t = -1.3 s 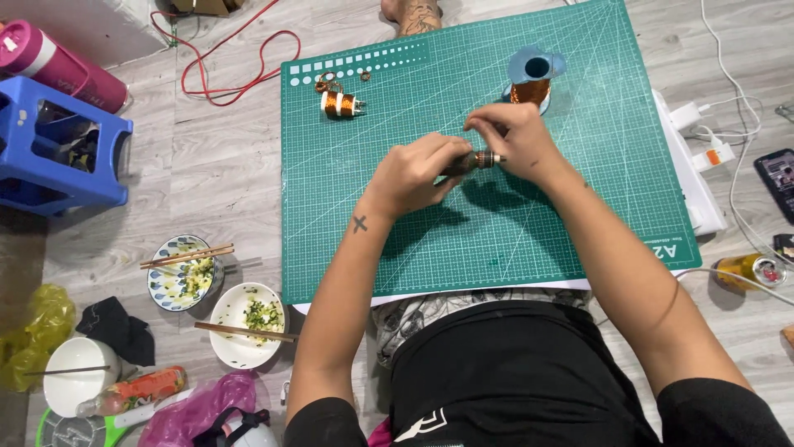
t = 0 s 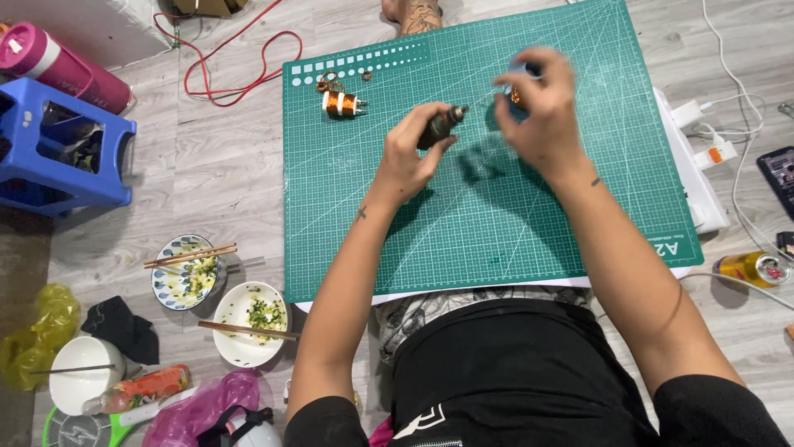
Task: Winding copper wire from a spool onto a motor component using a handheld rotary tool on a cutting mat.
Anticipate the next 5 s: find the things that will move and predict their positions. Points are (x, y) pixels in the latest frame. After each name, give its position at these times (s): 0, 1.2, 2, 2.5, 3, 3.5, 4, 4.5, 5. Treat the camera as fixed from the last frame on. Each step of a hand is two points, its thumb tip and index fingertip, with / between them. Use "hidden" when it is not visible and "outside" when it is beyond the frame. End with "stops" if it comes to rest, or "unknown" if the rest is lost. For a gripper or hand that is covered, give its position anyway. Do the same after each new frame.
dark cylindrical motor armature: (439, 127) (329, 96) (435, 125) (428, 111) (448, 127) (451, 126) (453, 130) (460, 135) (461, 141)
blue spool of copper wire: (522, 89) (539, 75) stops
left hand: (455, 139)/(449, 108) (350, 91)/(344, 79) (449, 130)/(444, 112) (449, 115)/(440, 88) (464, 129)/(430, 101) (445, 137)/(433, 111) (445, 134)/(436, 121) (437, 147)/(421, 145) (430, 166)/(426, 145)
right hand: (498, 97)/(497, 86) (523, 103)/(522, 31) (472, 118)/(466, 121) (464, 132)/(450, 126) (452, 149)/(444, 141) (463, 140)/(451, 137) (461, 145)/(456, 144) (457, 158)/(456, 158) (457, 165)/(459, 164)

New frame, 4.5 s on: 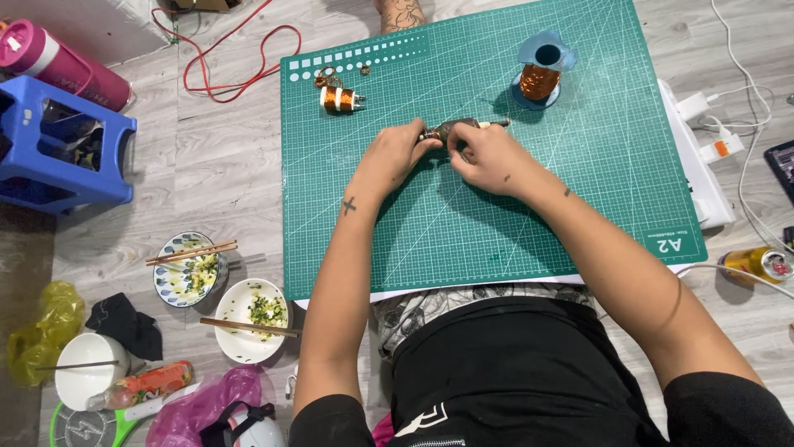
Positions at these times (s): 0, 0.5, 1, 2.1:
dark cylindrical motor armature: (459, 130) (461, 136) (457, 121) (463, 109)
left hand: (435, 142)/(420, 141) (429, 162)/(424, 141) (432, 144)/(422, 152) (442, 113)/(442, 152)
right hand: (456, 154)/(455, 154) (457, 160)/(459, 159) (462, 160)/(458, 157) (458, 127)/(464, 115)

